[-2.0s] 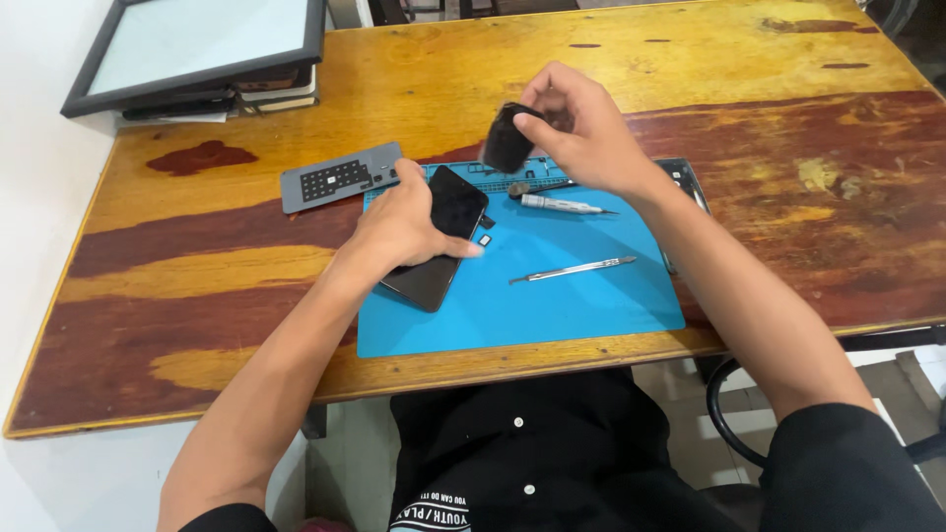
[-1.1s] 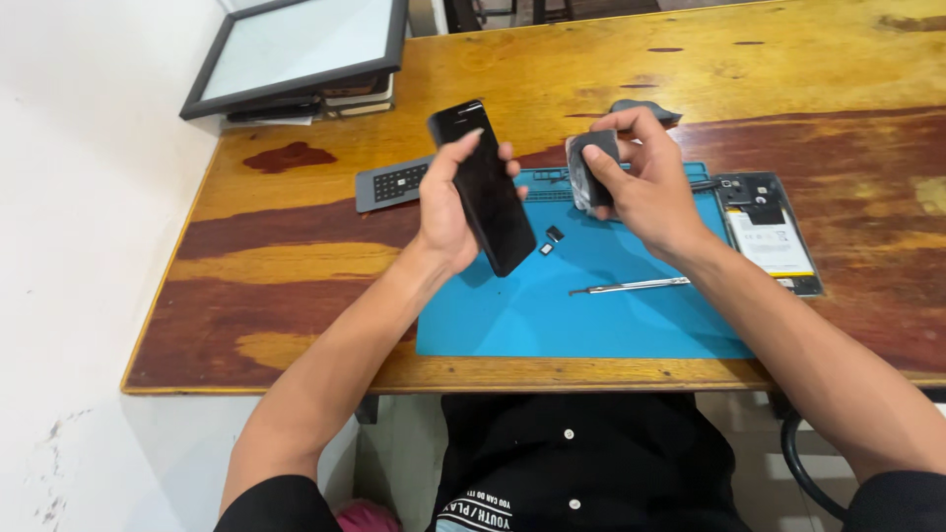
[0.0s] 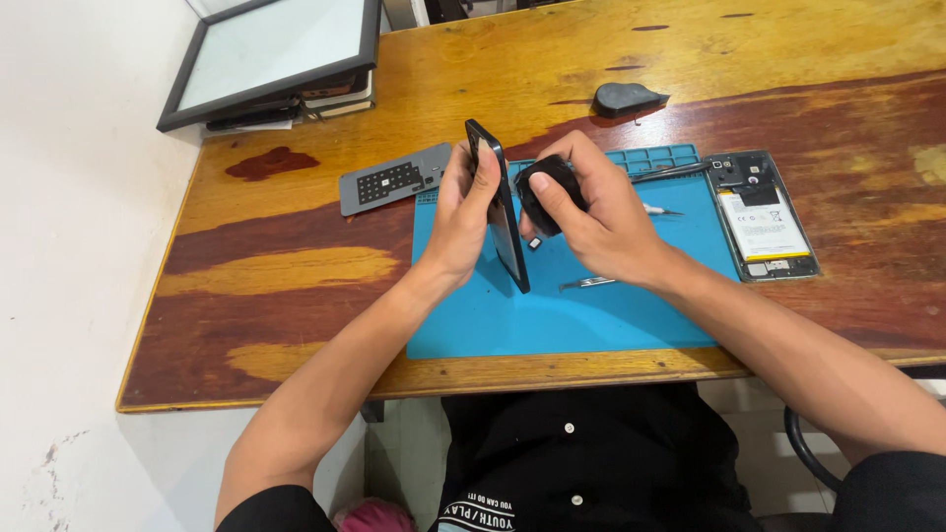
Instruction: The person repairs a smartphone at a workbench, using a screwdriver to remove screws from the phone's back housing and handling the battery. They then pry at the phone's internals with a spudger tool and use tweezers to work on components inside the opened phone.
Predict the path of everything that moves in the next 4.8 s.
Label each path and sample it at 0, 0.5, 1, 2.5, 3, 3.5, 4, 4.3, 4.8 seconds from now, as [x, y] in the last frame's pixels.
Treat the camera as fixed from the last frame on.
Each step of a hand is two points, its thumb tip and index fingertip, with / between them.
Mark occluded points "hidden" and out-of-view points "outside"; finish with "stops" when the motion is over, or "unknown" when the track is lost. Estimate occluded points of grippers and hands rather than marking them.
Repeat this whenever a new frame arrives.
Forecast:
black smartphone with its back cover off: [500, 205] [505, 206] [510, 197] [475, 160] [451, 141] [431, 140] [450, 157] [451, 146] [413, 143]
black pry card: [548, 194] [558, 187] [564, 181] [530, 230] [511, 253] [508, 235] [497, 259] [493, 255] [510, 274]
left hand: [486, 150]/[498, 162] [506, 168]/[515, 170] [525, 165]/[525, 169] [474, 132]/[484, 141] [437, 114]/[454, 123] [414, 107]/[439, 99] [419, 121]/[467, 104] [421, 124]/[459, 99] [344, 115]/[422, 110]
right hand: [533, 181]/[536, 179] [529, 186]/[535, 181] [541, 170]/[548, 174] [521, 244]/[519, 258] [496, 264]/[493, 268] [495, 248]/[494, 256] [479, 265]/[486, 272] [476, 264]/[485, 275] [513, 293]/[517, 280]

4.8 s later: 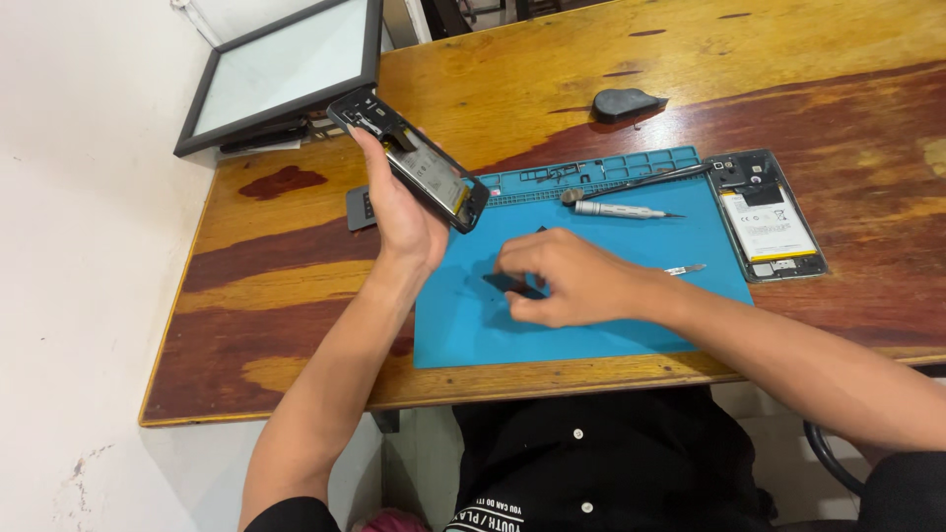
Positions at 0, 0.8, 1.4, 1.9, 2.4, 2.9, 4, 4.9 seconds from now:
black smartphone with its back cover off: [411, 158] [451, 161] [473, 172] [481, 194] [518, 245] [521, 251] [534, 259] [503, 208]
black pry card: [511, 282] [575, 263] stops
left hand: [343, 135]/[419, 126] [385, 135]/[440, 141] [390, 147]/[478, 136] [418, 137]/[507, 139] [494, 184]/[539, 194] [497, 189]/[539, 201] [525, 203]/[553, 208] [465, 157]/[521, 155]
right hand: [515, 302]/[518, 289] [519, 235]/[525, 181] [516, 259]/[524, 160] [536, 177]/[526, 139] [557, 185]/[521, 127] [562, 187]/[527, 146] [582, 185]/[556, 170] [542, 172]/[536, 157]

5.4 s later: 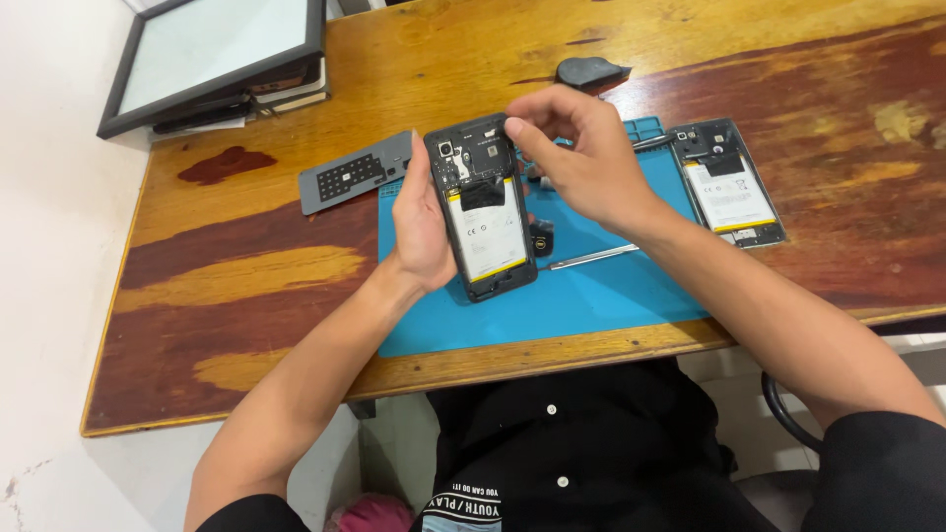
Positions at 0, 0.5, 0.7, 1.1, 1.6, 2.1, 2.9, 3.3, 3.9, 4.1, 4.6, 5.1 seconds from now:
black smartphone with its back cover off: [482, 208] [497, 215] [498, 220] [499, 238] [486, 239] [494, 246] [428, 184] [432, 183] [423, 223] [427, 213] stops
left hand: [410, 133]/[505, 142] [433, 142]/[528, 158] [436, 148]/[529, 167] [440, 186]/[522, 175] [426, 180]/[507, 166] [439, 204]/[513, 168] [334, 142]/[421, 128] [333, 138]/[426, 133] [337, 125]/[469, 150] [331, 127]/[471, 167] [335, 129]/[468, 140] [340, 130]/[471, 144]
right hand: [511, 130]/[510, 122] [502, 114]/[535, 124] [505, 111]/[536, 123] [490, 120]/[513, 133] [463, 111]/[498, 132] [474, 121]/[497, 151] [454, 169]/[467, 170] [463, 164]/[477, 172] [489, 147]/[454, 109] [501, 150]/[489, 141] [516, 206]/[515, 187] [514, 215]/[517, 191]

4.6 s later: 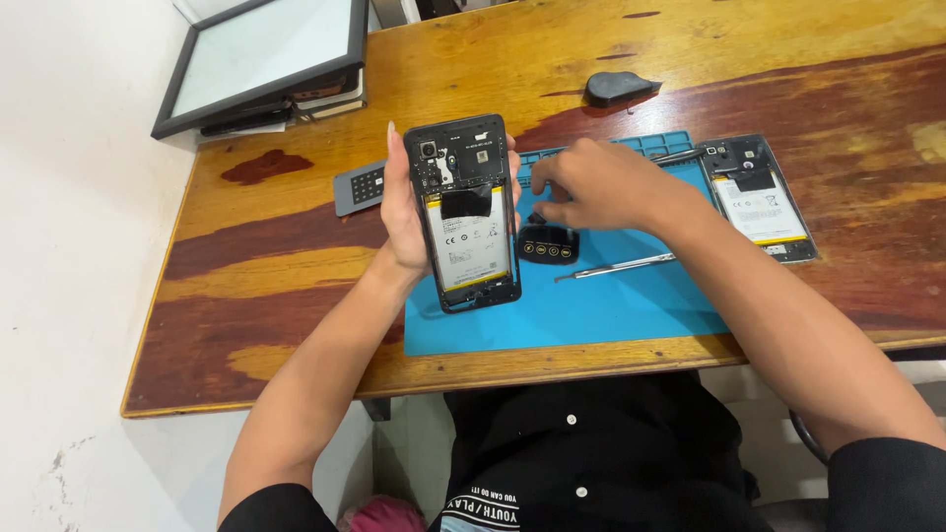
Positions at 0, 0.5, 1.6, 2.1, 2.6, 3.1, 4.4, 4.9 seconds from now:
black smartphone with its back cover off: [464, 214] [467, 216] [456, 195] [451, 200] [476, 214] [448, 176] [487, 210] [500, 200]
black pry card: [548, 244] [548, 244] [551, 244] [558, 138] [559, 150] [551, 208] [563, 147] [552, 146]
left hand: [380, 130]/[505, 145] [385, 132]/[508, 149] [432, 128]/[460, 143] [447, 156]/[461, 160] [482, 181]/[486, 162] [441, 130]/[445, 131] [501, 172]/[494, 141] [518, 185]/[507, 150]
right hand: [546, 212]/[545, 194] [544, 221]/[547, 198] [530, 256]/[533, 203] [533, 134]/[539, 141] [528, 146]/[531, 165] [525, 206]/[526, 221] [528, 132]/[541, 152] [528, 124]/[533, 142]

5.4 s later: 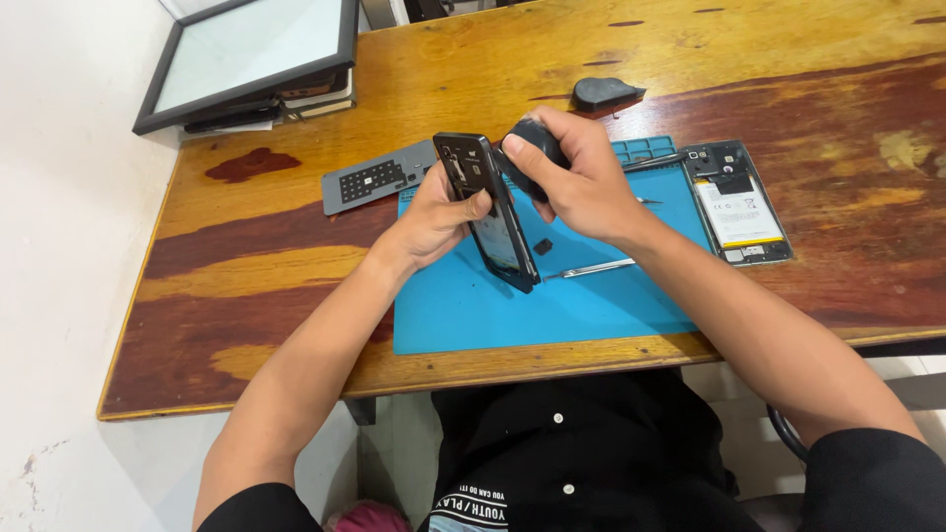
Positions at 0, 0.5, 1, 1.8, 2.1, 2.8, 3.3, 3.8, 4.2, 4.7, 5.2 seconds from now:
black smartphone with its back cover off: [488, 211] [487, 215] [491, 214] [515, 192] [506, 193] [508, 195] [423, 137] [428, 144] [412, 157] [409, 174] [478, 215]
black pry card: [532, 158] [528, 162] [542, 152] [569, 104] [568, 108] [571, 107] [523, 172] [529, 166] [505, 194] [497, 197] [537, 159]
left hand: [493, 190]/[502, 160] [488, 204]/[503, 179] [499, 202]/[504, 173] [529, 199]/[541, 170] [522, 197]/[526, 171] [485, 170]/[529, 165] [340, 114]/[428, 103] [345, 121]/[433, 129] [322, 132]/[407, 146] [320, 136]/[412, 149] [436, 136]/[512, 185]
right hand: [508, 144]/[520, 163] [508, 151]/[506, 166] [510, 144]/[514, 155] [541, 91]/[549, 108] [552, 82]/[551, 103] [553, 80]/[551, 100] [476, 208]/[494, 152] [480, 216]/[507, 163] [459, 240]/[481, 182] [452, 243]/[468, 171] [503, 134]/[502, 154]

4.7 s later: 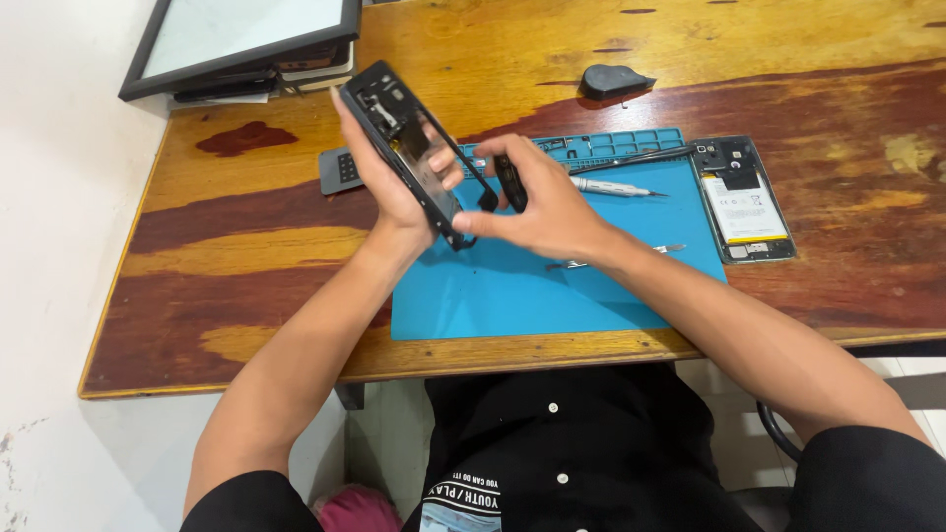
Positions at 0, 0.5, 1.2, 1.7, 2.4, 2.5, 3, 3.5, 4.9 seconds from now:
black smartphone with its back cover off: [418, 154] [488, 200] [476, 208] [475, 211] [488, 206] [487, 190] [455, 167] [459, 163] [441, 144]
black pry card: [508, 182] [553, 145] [563, 143] [563, 145] [561, 128] [562, 128] [527, 168] hidden hidden
left hand: [327, 109]/[422, 128] [448, 115]/[523, 171] [399, 114]/[533, 187] [404, 112]/[530, 194] [420, 129]/[521, 169] [415, 127]/[510, 152] [361, 103]/[473, 124] [349, 106]/[460, 111] [397, 101]/[409, 111]
right hand: [461, 228]/[479, 154] [519, 117]/[516, 137] [527, 116]/[527, 144] [527, 119]/[527, 148] [522, 118]/[529, 125] [514, 142]/[526, 112] [469, 212]/[492, 144] [468, 215]/[496, 130] [498, 180]/[495, 153]

